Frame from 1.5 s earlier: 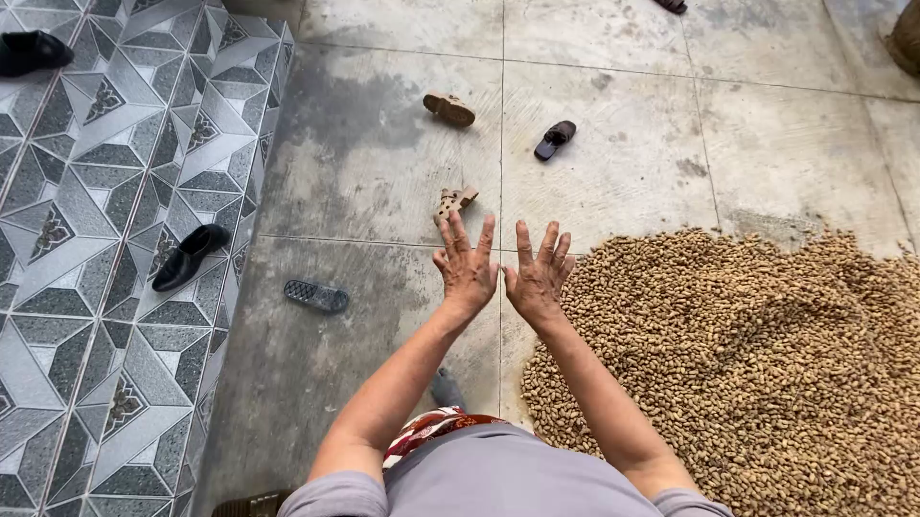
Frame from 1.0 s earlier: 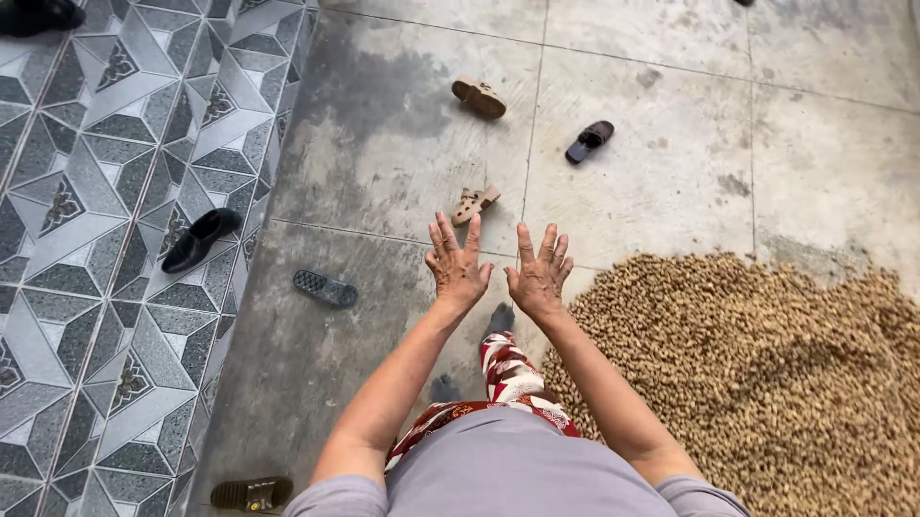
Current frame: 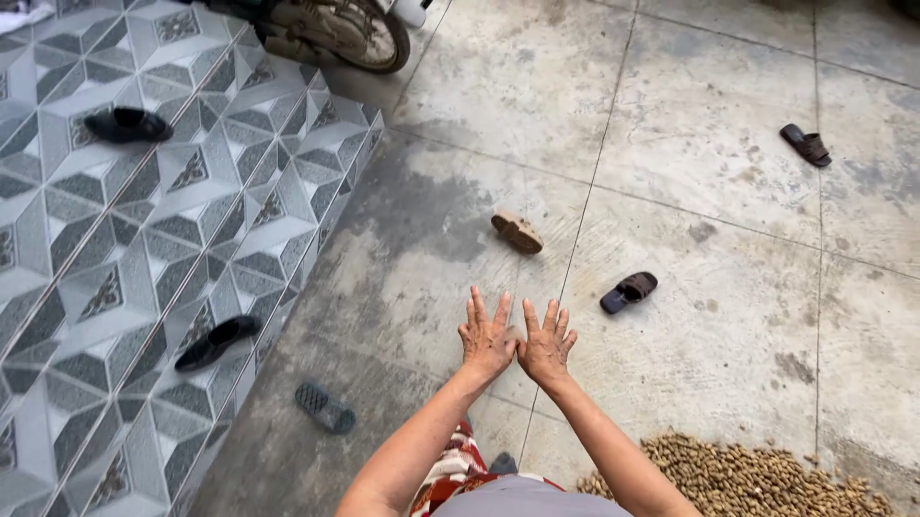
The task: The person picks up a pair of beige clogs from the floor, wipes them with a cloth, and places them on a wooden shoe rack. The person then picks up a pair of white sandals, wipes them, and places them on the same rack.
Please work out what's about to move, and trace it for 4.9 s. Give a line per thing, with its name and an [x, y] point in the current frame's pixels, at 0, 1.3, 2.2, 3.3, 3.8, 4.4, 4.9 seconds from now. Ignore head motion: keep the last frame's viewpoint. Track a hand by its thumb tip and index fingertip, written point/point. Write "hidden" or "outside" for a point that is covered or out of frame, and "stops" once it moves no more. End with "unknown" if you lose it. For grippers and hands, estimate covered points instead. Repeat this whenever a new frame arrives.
beige platform clog: [479, 347] [479, 347] [485, 376] [480, 260] [493, 251] [472, 242] [429, 211]
left hand: [514, 342]/[506, 294] [500, 302]/[503, 270] [497, 370]/[494, 355] [482, 261]/[477, 274] [473, 256]/[481, 264] [482, 274]/[469, 265] [437, 249]/[407, 224]
right hand: [519, 344]/[526, 302] [506, 300]/[506, 269] [507, 296]/[502, 271] [498, 272]/[499, 252] [486, 283]/[495, 251] [476, 263]/[490, 241] [463, 241]/[471, 210]

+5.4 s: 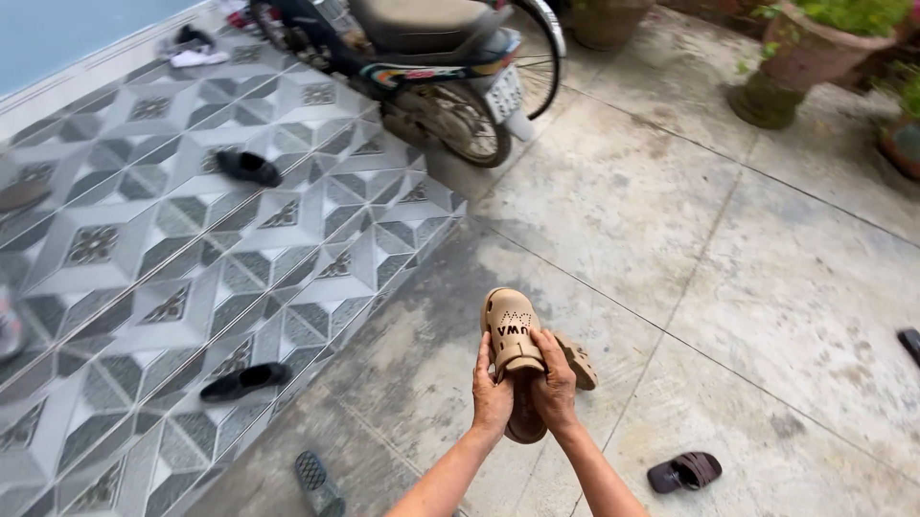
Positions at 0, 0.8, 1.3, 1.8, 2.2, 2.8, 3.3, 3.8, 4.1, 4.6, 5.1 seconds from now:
beige platform clog: [515, 352] [482, 335] [315, 488] outside outside outside outside outside outside outside outside
left hand: [518, 368]/[487, 333] [507, 346]/[440, 349] [338, 493]/outside outside outside outside outside outside outside outside outside
right hand: [535, 363]/[534, 331] [515, 331]/[502, 304] [351, 473]/[321, 437] outside outside outside outside outside outside outside outside

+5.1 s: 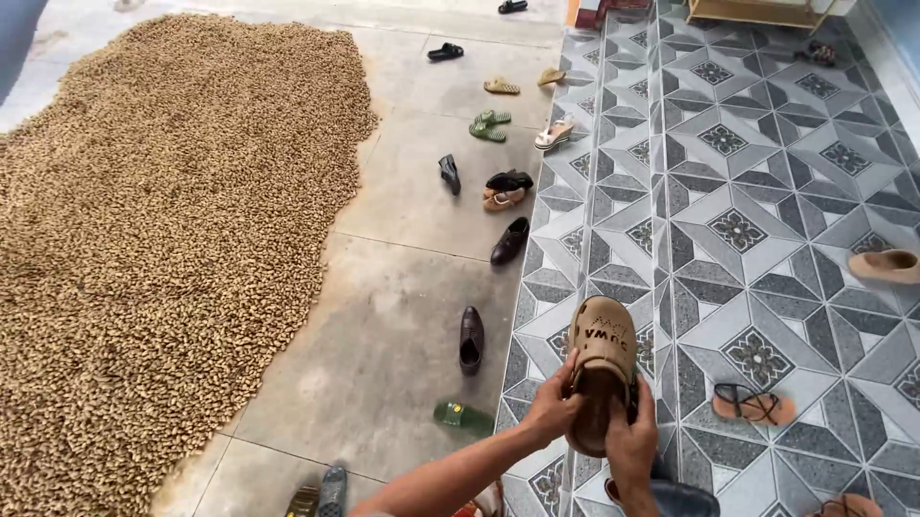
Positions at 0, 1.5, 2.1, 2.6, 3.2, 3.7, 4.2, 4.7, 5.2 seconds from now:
beige platform clog: [601, 368] [626, 93] [694, 25] outside outside outside outside outside outside
left hand: [579, 402]/[577, 348] [615, 120]/[606, 97] [678, 56]/[672, 41] [733, 0]/outside outside outside outside outside outside
right hand: [616, 398]/[640, 375] [637, 113]/[651, 98] [697, 58]/[714, 48] [752, 4]/[771, 2] outside outside outside outside outside

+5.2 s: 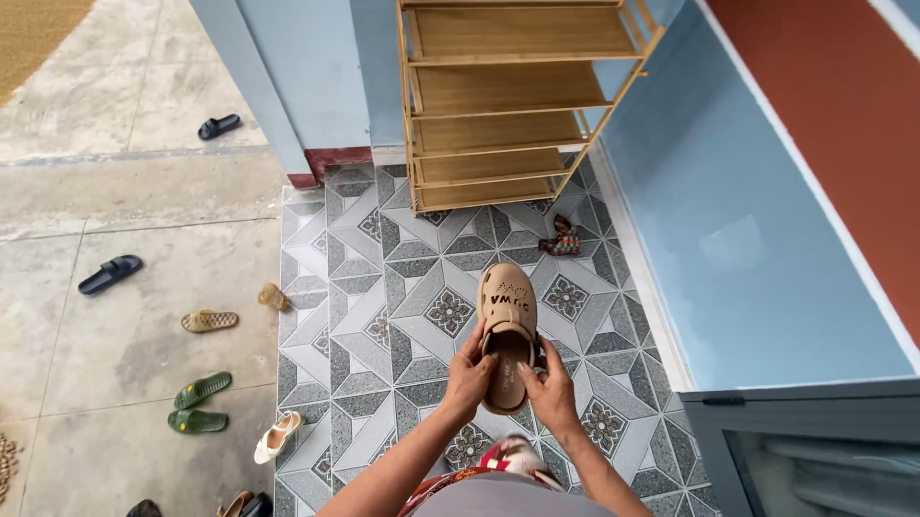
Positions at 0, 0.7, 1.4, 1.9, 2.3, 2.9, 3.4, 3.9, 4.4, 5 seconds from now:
beige platform clog: [507, 333] [531, 119] [503, 66] [491, 46] [490, 48] [416, 38] stops
multicolored checkered cloth: [561, 238] [561, 238] [561, 238] [561, 238] [561, 238] [561, 238] [547, 199] [534, 207] [479, 194] [479, 132]
left hand: [496, 358]/[484, 316] [535, 205]/[500, 180] [518, 158]/[484, 123] [506, 127]/[475, 99] [496, 130]/[469, 98] [477, 124]/[461, 107] [479, 132]/[476, 119] [482, 148]/[473, 126] [478, 180]/[482, 158] [455, 97]/[409, 76]
right hand: [521, 365]/[540, 336] [535, 189]/[544, 172] [508, 125]/[513, 110] [493, 100]/[497, 88] [491, 100]/[497, 92] [531, 191]/[533, 190] [520, 194]/[521, 194] [536, 202]/[530, 208] [495, 170]/[492, 169] [485, 110]/[491, 95]

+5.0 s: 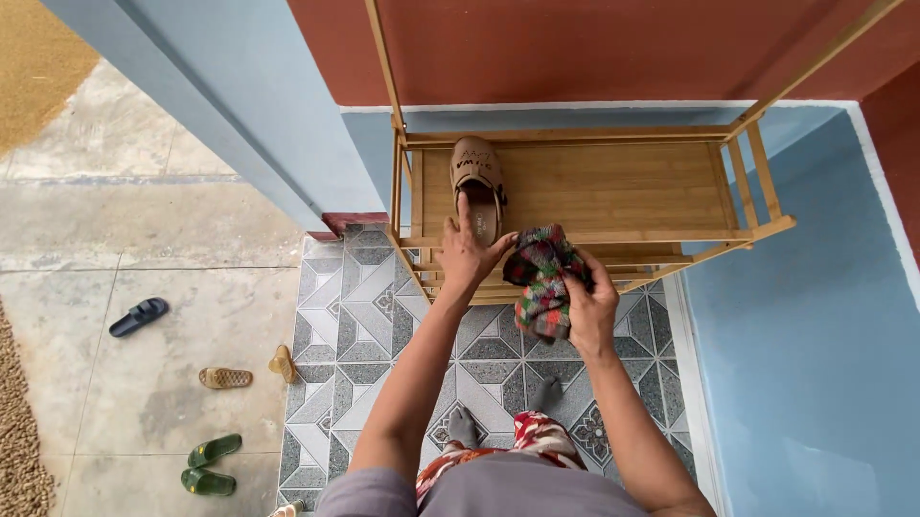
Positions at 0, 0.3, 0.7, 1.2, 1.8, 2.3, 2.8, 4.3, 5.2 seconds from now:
beige platform clog: [477, 187] [469, 204] [497, 237] [476, 216] [414, 199] [448, 188] [497, 205] [490, 161] [372, 253]
multicolored checkered cloth: [545, 279] [537, 271] [525, 209] [502, 180] [501, 274] [530, 278] [520, 305] [569, 353] [539, 287]
left hand: [517, 238]/[460, 194] [497, 249]/[454, 215] [525, 303]/[494, 263] [516, 272]/[486, 241] [432, 221]/[415, 213] [410, 233]/[451, 213] [458, 244]/[489, 229] [522, 210]/[491, 180] [518, 234]/[541, 238]
right hand: [556, 273]/[570, 249] [553, 266]/[568, 245] [540, 200]/[534, 180] [516, 187]/[516, 167] [522, 278]/[507, 263] [527, 257]/[527, 244] [518, 264]/[511, 242] [574, 329]/[575, 316] [554, 320]/[584, 262]

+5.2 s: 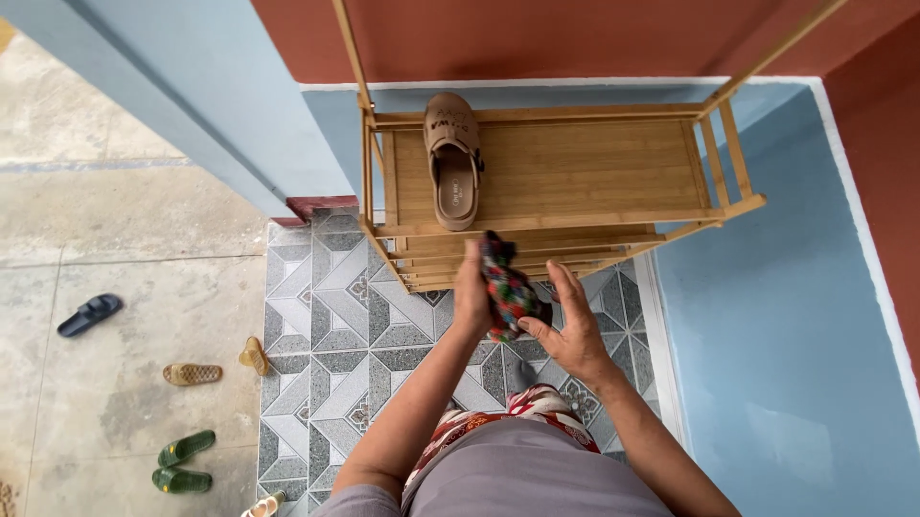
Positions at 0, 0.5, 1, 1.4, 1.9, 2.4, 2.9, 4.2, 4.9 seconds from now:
multicolored checkered cloth: [507, 290] [582, 249] [555, 225] [521, 314] hidden hidden hidden hidden hidden
left hand: [486, 234]/[510, 236] [552, 325]/[548, 325] [432, 332]/[444, 346] [349, 381]/[355, 393] outside outside outside outside outside
right hand: [522, 319]/[552, 262] [597, 226]/[608, 207] [561, 203]/[594, 171] [374, 475]/[340, 450] outside outside outside outside outside

